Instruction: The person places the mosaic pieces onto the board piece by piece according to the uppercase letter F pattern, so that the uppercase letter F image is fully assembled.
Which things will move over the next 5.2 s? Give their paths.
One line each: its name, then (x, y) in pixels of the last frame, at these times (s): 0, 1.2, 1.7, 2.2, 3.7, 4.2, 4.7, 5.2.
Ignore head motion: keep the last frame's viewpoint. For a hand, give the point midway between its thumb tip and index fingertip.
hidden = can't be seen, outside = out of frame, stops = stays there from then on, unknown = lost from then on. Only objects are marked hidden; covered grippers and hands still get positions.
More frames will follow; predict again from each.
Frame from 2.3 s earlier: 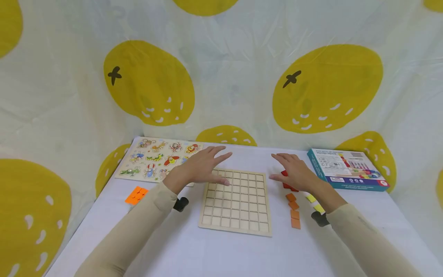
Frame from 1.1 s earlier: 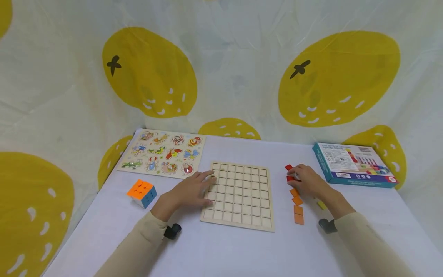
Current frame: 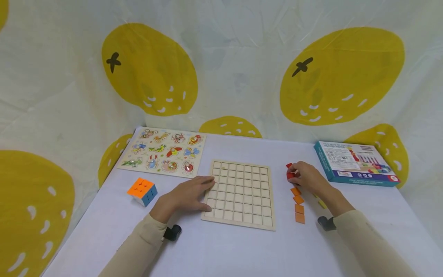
red square mosaic tile: (290, 175) (252, 171) (237, 174) stops
right hand: (293, 179) (256, 173) (241, 175) (239, 176) (277, 162) (297, 168) (298, 170) (294, 172)

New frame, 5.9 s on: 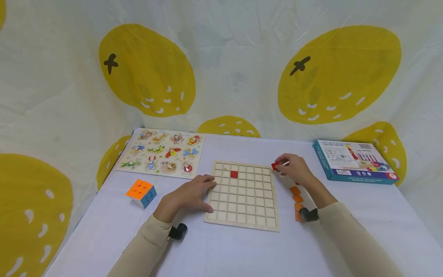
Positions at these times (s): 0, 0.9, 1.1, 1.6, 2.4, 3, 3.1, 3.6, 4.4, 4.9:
red square mosaic tile: (275, 166) (246, 174) (245, 174) stops
right hand: (281, 165) (251, 175) (249, 176) (248, 176) (248, 177) (249, 176) (253, 173) (292, 171) (303, 185) (303, 184)

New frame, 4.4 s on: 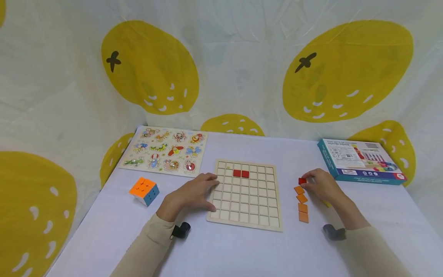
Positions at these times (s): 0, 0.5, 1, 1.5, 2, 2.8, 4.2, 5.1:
red square mosaic tile: (302, 181) (303, 180) (300, 175) (279, 175) (260, 175) (253, 174) stops
right hand: (307, 185) (307, 184) (304, 180) (283, 178) (264, 177) (259, 178) (293, 170) (302, 193)

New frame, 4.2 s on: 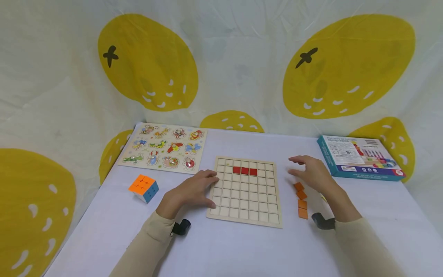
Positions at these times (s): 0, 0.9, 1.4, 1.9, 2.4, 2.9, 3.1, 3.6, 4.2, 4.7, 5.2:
orange square mosaic tile: (298, 187) (296, 187) (296, 186) (283, 176) (257, 181) (240, 178) (238, 178) stops
right hand: (293, 167) (301, 190) (299, 188) (284, 177) (260, 181) (244, 180) (242, 181) (242, 181) (241, 181) (251, 178) (294, 186)

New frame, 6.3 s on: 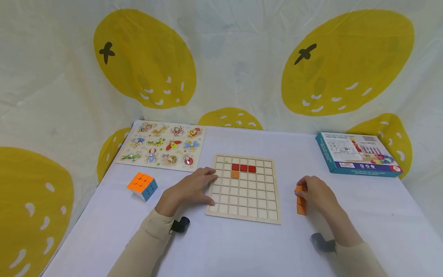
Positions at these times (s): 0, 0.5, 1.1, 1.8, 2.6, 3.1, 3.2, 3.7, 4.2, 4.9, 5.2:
orange square mosaic tile: (299, 190) (299, 188) (279, 179) (249, 183) (235, 183) stops
right hand: (303, 192) (301, 192) (282, 181) (253, 184) (239, 186) (239, 186) (239, 186) (239, 186) (242, 186) (296, 194) (303, 203)

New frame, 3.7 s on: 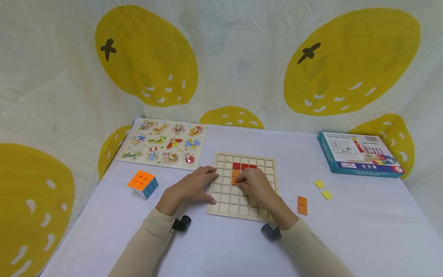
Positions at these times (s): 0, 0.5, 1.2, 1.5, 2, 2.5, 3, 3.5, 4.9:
orange square mosaic tile: (302, 201) (302, 201) (302, 201) (302, 201) (300, 200) (299, 198) (291, 192) (262, 193) (236, 189)
right hand: (240, 185) (243, 185) (297, 194) (305, 203) (306, 204) (304, 201) (295, 192) (266, 196) (240, 194)

